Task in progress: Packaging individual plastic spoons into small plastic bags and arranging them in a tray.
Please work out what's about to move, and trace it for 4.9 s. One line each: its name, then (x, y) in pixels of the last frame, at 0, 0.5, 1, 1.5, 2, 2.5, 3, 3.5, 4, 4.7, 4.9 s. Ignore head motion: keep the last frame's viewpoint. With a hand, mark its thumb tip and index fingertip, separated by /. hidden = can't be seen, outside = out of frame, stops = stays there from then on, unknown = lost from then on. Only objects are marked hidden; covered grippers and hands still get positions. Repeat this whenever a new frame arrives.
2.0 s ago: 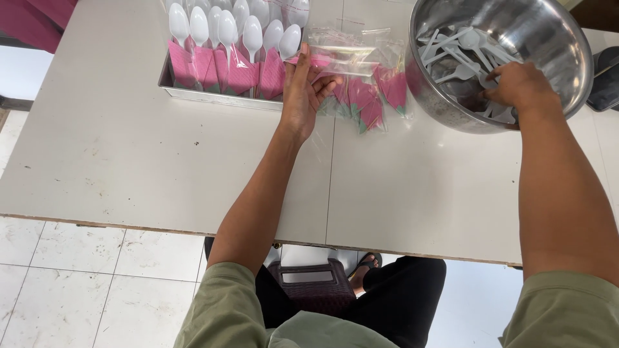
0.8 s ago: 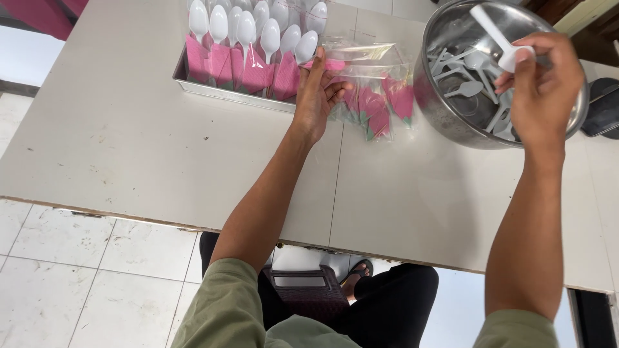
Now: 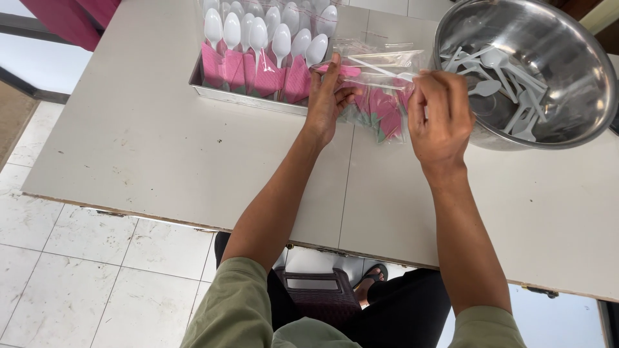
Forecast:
clear plastic bag with pink napkin: (364, 70) (369, 80) (387, 86) (430, 69) (434, 79) (362, 42) (242, 26) (239, 25) (245, 25) (239, 50) (239, 50)
white plastic spoon: (392, 74) (373, 85) (392, 89) (436, 69) (442, 84) (374, 35) (246, 22) (243, 23) (246, 23) (243, 47) (243, 47)
left hand: (335, 56)/(336, 64) (343, 59)/(342, 72) (350, 63)/(358, 75) (379, 88)/(359, 100) (388, 108)/(390, 93) (347, 77)/(344, 55) (245, 65)/(232, 29) (250, 59)/(243, 56) (250, 57)/(240, 55) (367, 99)/(377, 94) (371, 95)/(376, 93)
right hand: (435, 78)/(419, 83) (418, 101)/(417, 78) (429, 100)/(423, 85) (453, 89)/(513, 78) (422, 95)/(416, 100) (404, 104)/(406, 81) (395, 108)/(392, 90) (395, 110)/(390, 97) (383, 129)/(386, 105) (404, 123)/(409, 108) (413, 113)/(414, 104)

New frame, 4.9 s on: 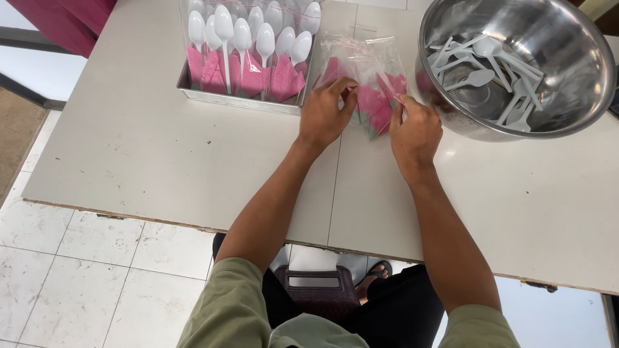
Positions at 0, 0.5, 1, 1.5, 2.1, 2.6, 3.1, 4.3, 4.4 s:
clear plastic bag with pink napkin: (366, 87) (351, 94) (352, 102) (355, 115) (353, 105) (351, 127) (366, 111) (361, 77) (357, 75)
left hand: (354, 91)/(359, 89) (343, 80)/(351, 80) (353, 79)/(345, 89) (364, 91)/(354, 68) (366, 90)/(371, 93) (367, 109)/(373, 101) (365, 112)/(370, 103) (354, 73)/(316, 42) (349, 71)/(313, 42)
right hand: (399, 107)/(399, 99) (348, 116)/(356, 108) (358, 108)/(364, 97) (384, 95)/(378, 98) (375, 103)/(363, 95) (382, 97)/(381, 79) (390, 89)/(391, 86) (372, 104)/(369, 82) (368, 106)/(363, 86)

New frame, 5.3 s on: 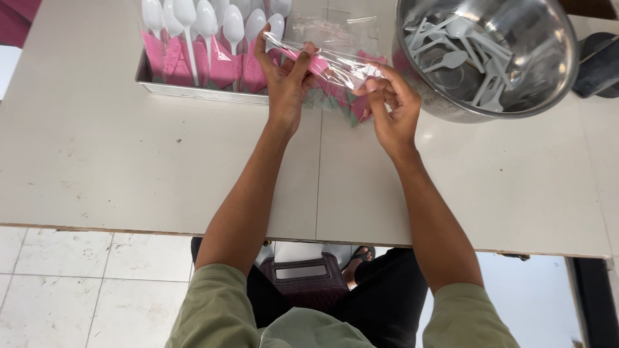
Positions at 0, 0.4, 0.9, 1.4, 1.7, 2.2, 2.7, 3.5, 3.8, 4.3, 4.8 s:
clear plastic bag with pink napkin: (327, 64) (320, 58) (340, 69) (338, 65) (329, 59) (325, 57) (330, 54) (354, 61) (356, 67) (373, 84) (255, 17)
white plastic spoon: (444, 63) (444, 63) (444, 63) (450, 77) (477, 38) (418, 60) (320, 58) (354, 64) (363, 71) (375, 87) (256, 9)
left hand: (309, 49)/(272, 28) (301, 46)/(272, 33) (320, 53)/(299, 39) (312, 52)/(307, 46) (301, 47)/(306, 49) (300, 45)/(306, 53) (303, 47)/(302, 55) (304, 45)/(317, 50) (308, 52)/(306, 37) (355, 93)/(350, 96) (244, 38)/(243, 20)
right hand: (370, 83)/(370, 66) (452, 58)/(440, 57) (463, 68)/(448, 47) (463, 76)/(457, 73) (520, 36)/(511, 27) (487, 55)/(464, 46) (368, 73)/(363, 47) (383, 76)/(380, 65) (407, 71)/(407, 61) (407, 68)/(416, 65) (382, 96)/(384, 64)

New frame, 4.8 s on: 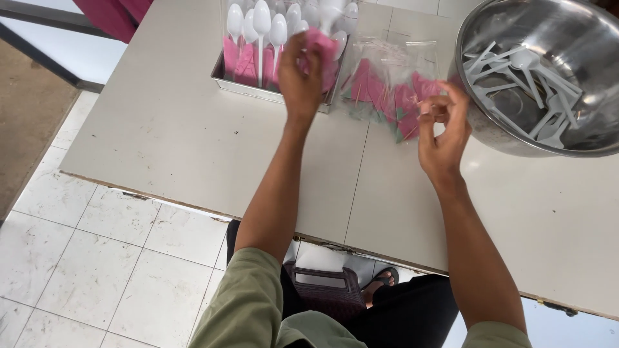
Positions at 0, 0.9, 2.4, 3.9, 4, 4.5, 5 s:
clear plastic bag with pink napkin: (323, 34) (240, 45) stops
white plastic spoon: (326, 27) (241, 35) stops
clear plastic bag with pink napkin: hidden (407, 95) (395, 101) (373, 109) (374, 103) (376, 115) (375, 114)
left hand: (309, 51)/(311, 36) (224, 55)/(231, 51) (382, 116)/(387, 114) (379, 98)/(383, 95) (378, 95)/(383, 92) (381, 98)/(388, 87) (383, 95)/(381, 93)
right hand: (429, 116)/(436, 87) (401, 131)/(408, 109) (413, 114)/(414, 108) (379, 141)/(373, 142) (386, 140)/(374, 139) (387, 126)/(395, 104) (381, 131)/(381, 117)

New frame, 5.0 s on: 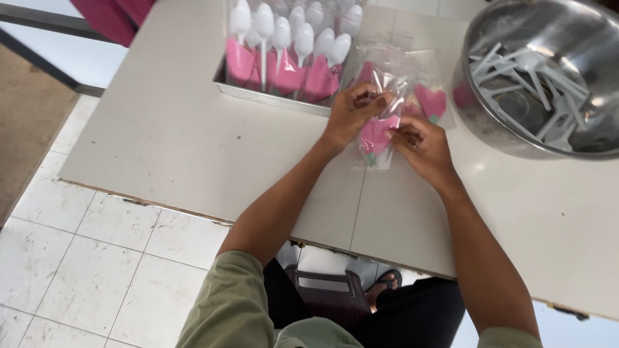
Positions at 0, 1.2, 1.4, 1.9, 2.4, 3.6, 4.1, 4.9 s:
clear plastic bag with pink napkin: (381, 118) (392, 116) (395, 110) (389, 123) (379, 139) (409, 88) (389, 96) (383, 96)
left hand: (390, 99)/(387, 97) (403, 103)/(411, 99) (390, 95)/(397, 98) (393, 104)/(392, 100) (404, 125)/(401, 117) (369, 79)/(349, 52) (380, 89)/(351, 45) (377, 84)/(351, 51)
right hand: (388, 135)/(388, 121) (395, 126)/(400, 107) (398, 123)/(428, 103) (402, 119)/(426, 98) (406, 115)/(411, 103) (427, 110)/(420, 99) (397, 125)/(394, 107) (406, 121)/(401, 110)

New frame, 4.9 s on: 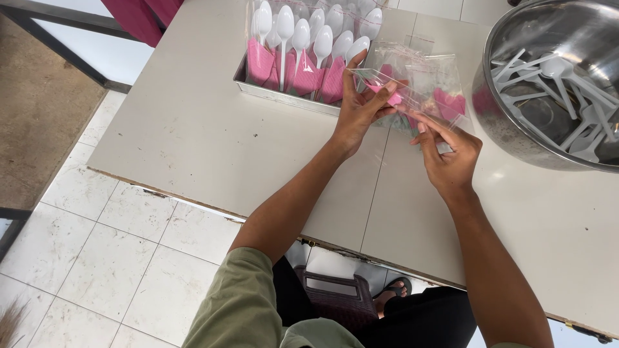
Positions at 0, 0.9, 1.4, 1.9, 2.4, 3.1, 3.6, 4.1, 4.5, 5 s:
clear plastic bag with pink napkin: (399, 100) (399, 93) (401, 92) (392, 86) (392, 85) (396, 84) (406, 92) (408, 99) stops
white plastic spoon: hidden hidden (604, 106) (588, 75) (562, 26) (507, 70) (554, 117) (452, 107) (437, 111) (427, 107)
left hand: (393, 87)/(368, 54) (378, 77)/(369, 69) (377, 77)/(369, 69) (367, 73)/(361, 64) (366, 72)/(359, 64) (372, 73)/(369, 67) (384, 77)/(388, 84) (391, 82)/(381, 101) (392, 86)/(381, 103) (388, 82)/(383, 97)
right hand: (421, 125)/(416, 113) (584, 133)/(592, 117) (612, 117)/(611, 106) unknown

